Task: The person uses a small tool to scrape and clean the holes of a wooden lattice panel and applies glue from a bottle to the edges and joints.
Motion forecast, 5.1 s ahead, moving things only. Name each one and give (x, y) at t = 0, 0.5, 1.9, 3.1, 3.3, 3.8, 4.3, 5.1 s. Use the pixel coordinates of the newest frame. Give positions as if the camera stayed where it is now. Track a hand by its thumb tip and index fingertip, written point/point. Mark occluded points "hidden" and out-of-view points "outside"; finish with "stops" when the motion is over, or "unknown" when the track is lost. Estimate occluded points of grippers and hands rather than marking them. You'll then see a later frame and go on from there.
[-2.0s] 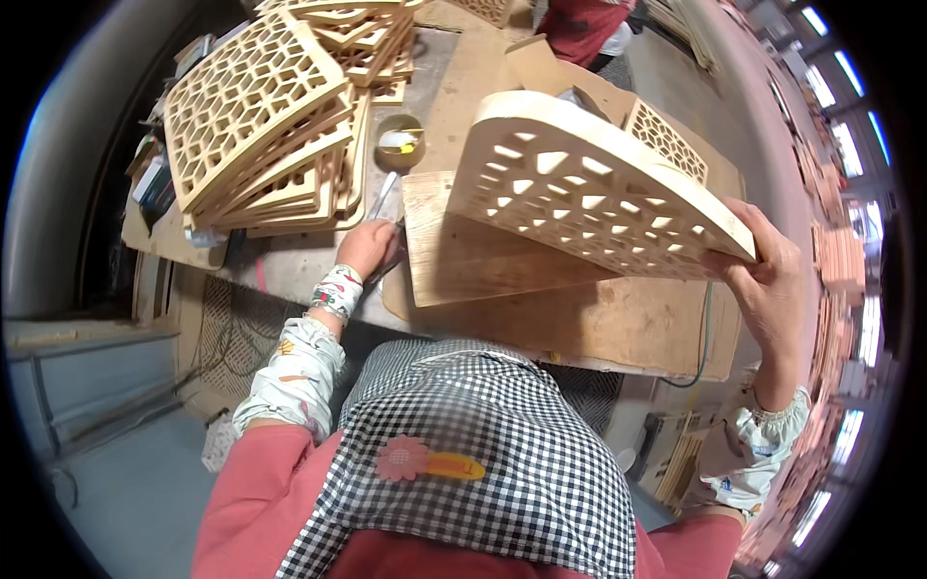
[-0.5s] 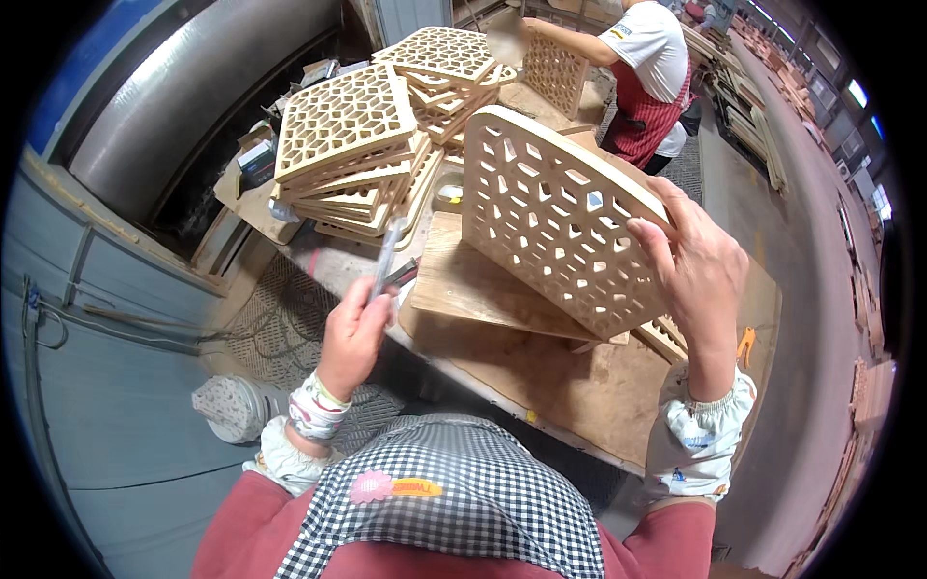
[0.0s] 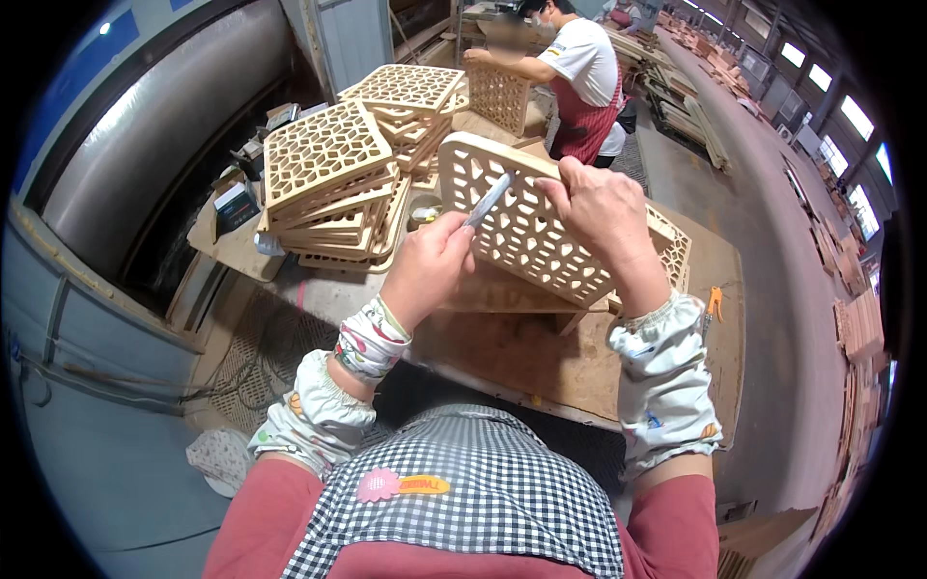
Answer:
wooden lattice panel: (533, 224) (508, 227) (526, 232) (503, 240) (504, 240) (509, 234) (509, 236) (519, 237)
small silver scraping knife: (487, 203) (474, 216) (484, 183) (467, 252) (475, 229) (477, 214) (479, 216) (512, 173)
left hand: (466, 229)/(476, 232) (461, 247)/(452, 245) (469, 199)/(456, 217) (444, 281)/(456, 269) (458, 251)/(461, 246) (466, 233)/(467, 241) (473, 242)/(457, 244) (489, 207)/(481, 214)
right hand: (543, 183)/(571, 187) (523, 203)/(548, 209) (530, 182)/(557, 194) (530, 204)/(572, 214) (529, 203)/(570, 213) (530, 205)/(564, 214) (524, 201)/(557, 210) (527, 199)/(558, 207)

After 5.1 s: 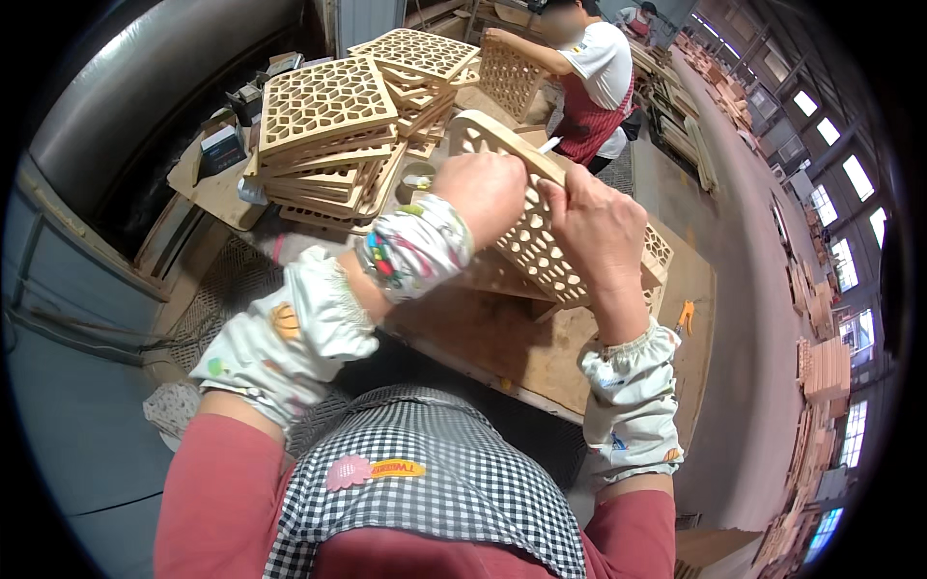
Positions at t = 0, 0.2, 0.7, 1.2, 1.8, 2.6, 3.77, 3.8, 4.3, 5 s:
wooden lattice panel: (533, 217) (539, 211) (534, 200) (514, 195) (515, 193) (518, 190) (511, 187) (507, 185) (540, 196) (521, 194)
small silver scraping knife: (536, 153) (503, 230) (421, 271) (533, 229) (534, 233) (543, 221) (550, 191) (555, 187) (523, 215) (546, 197)
left hand: (508, 182)/(497, 189) (477, 251)/(459, 258) (402, 296)/(417, 299) (502, 247)/(514, 258) (516, 249)/(528, 270) (536, 226)/(541, 251) (531, 219)/(523, 233) (531, 217)/(522, 228) (510, 230)/(499, 240) (521, 225)/(506, 227)
right hand: (548, 182)/(575, 196) (567, 177)/(594, 191) (625, 231)/(640, 223) (580, 231)/(605, 229) (570, 233)/(601, 231) (565, 240)/(593, 234) (552, 231)/(579, 229) (547, 233)/(574, 231) (563, 221)/(584, 225) (548, 228)/(567, 231)

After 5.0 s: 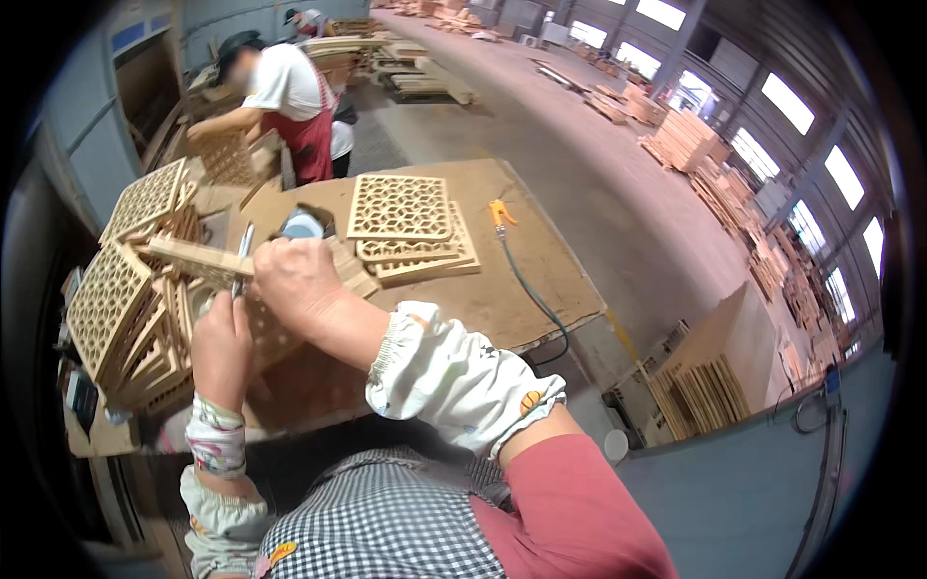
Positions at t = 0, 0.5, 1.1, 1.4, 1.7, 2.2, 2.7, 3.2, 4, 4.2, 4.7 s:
wooden lattice panel: (225, 275) (219, 283) (248, 268) (250, 264) (248, 264) (246, 260) (241, 266) (241, 261) (237, 265) (246, 259) (253, 265)
small silver scraping knife: (242, 261) (249, 243) (253, 306) (262, 277) (263, 274) (262, 270) (252, 277) (259, 262) (265, 228) (264, 259) (255, 391)
left hand: (239, 296)/(236, 305) (246, 289)/(248, 296) (249, 350)/(252, 356) (258, 316)/(258, 298) (260, 309)/(262, 304) (260, 307)/(255, 304) (246, 311)/(258, 292) (261, 282)/(254, 294) (264, 275)/(261, 276) (263, 293)/(261, 293) (260, 423)/(264, 422)
right hand: (264, 279)/(275, 268) (266, 279)/(284, 268) (296, 234)/(322, 227) (303, 231)/(323, 225) (297, 245)/(318, 226) (295, 247)/(316, 228) (296, 260)/(310, 238) (292, 258)/(308, 240) (298, 260)/(308, 238) (299, 252)/(314, 231) (299, 241)/(326, 216)

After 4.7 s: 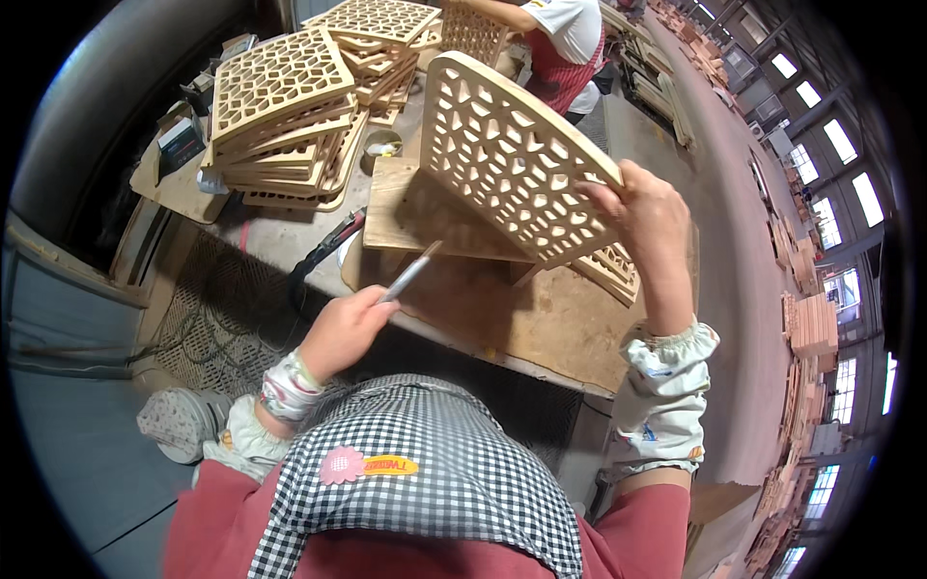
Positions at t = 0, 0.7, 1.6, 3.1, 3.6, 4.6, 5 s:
wooden lattice panel: (514, 166) (530, 170) (556, 182) (560, 188) (556, 185) (497, 180) (489, 191)
small silver scraping knife: (408, 275) (389, 310) (393, 322) (390, 325) (383, 317) (436, 174) (414, 180)
left hand: (390, 309)/(392, 308) (375, 335)/(380, 339) (381, 345)/(384, 349) (376, 350)/(382, 353) (371, 342)/(381, 341) (397, 216)/(413, 217) (392, 213)/(398, 216)
right hand: (583, 187)/(621, 188) (585, 249)/(590, 236) (627, 187)/(638, 171) (637, 242)/(637, 231) (643, 241)/(641, 229) (551, 159)/(562, 155) (507, 149)/(532, 147)

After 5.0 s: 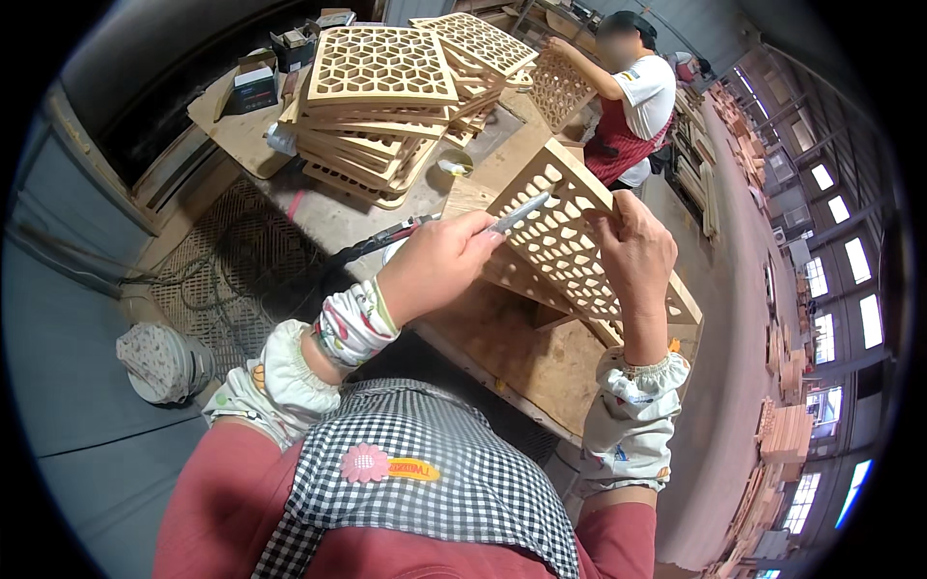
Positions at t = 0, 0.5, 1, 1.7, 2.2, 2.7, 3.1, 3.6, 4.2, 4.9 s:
wooden lattice panel: (572, 243) (584, 245) (598, 246) (602, 246) (601, 255) (598, 255) (599, 259) (603, 259) (620, 262) (620, 262)
small silver scraping knife: (519, 214) (535, 208) (555, 193) (558, 190) (551, 195) (555, 186) (562, 194) (562, 205) (652, 188) (678, 186)
left hand: (493, 237)/(492, 241) (516, 229)/(516, 225) (546, 211)/(533, 212) (538, 209)/(533, 199) (547, 210)/(535, 198) (544, 197)/(525, 203) (563, 204)/(547, 205) (557, 212)/(562, 227) (649, 207)/(646, 188) (638, 199)/(632, 221)
right hand: (598, 213)/(618, 219) (601, 207)/(621, 215) (597, 202)/(615, 206) (595, 197)/(616, 188) (595, 202)/(603, 181) (587, 199)/(608, 210) (589, 203)/(606, 210) (601, 202)/(617, 209) (663, 191)/(648, 182) (686, 196)/(677, 164)

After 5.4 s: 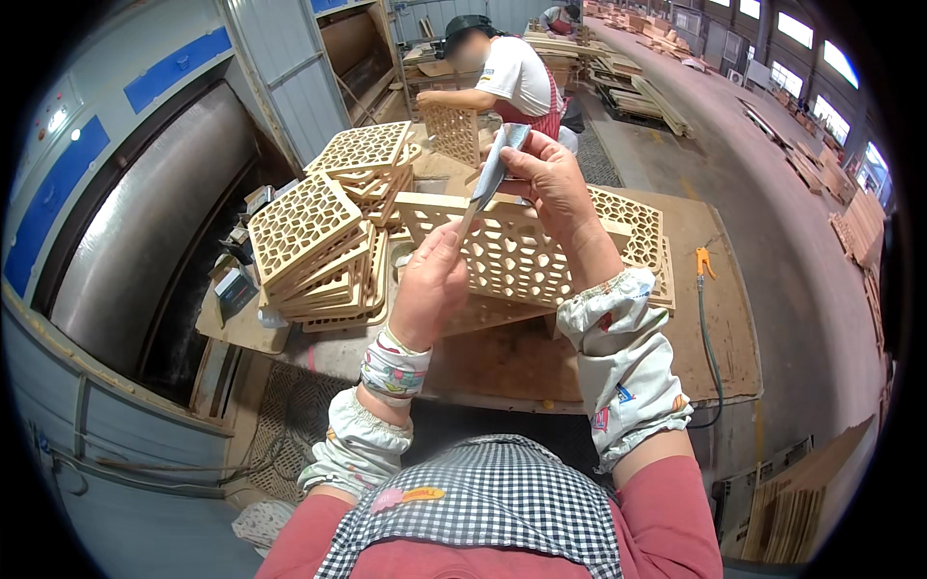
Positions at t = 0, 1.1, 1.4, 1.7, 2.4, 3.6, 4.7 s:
wooden lattice panel: (510, 253) (510, 253) (510, 253) (510, 253) (510, 253) (510, 253) (490, 259)
small silver scraping knife: (492, 171) (495, 177) (503, 175) (498, 171) (500, 171) (492, 181) (439, 253)
left hand: (449, 232)/(476, 225) (484, 230)/(499, 230) (493, 227)/(520, 237) (484, 229)/(515, 233) (476, 186)/(491, 205) (482, 210)/(498, 222) (432, 283)/(437, 290)
right hand: (503, 146)/(496, 138) (498, 155)/(483, 136) (502, 153)/(497, 129) (498, 154)/(500, 128) (500, 153)/(498, 141) (490, 163)/(487, 156) (484, 210)/(509, 211)

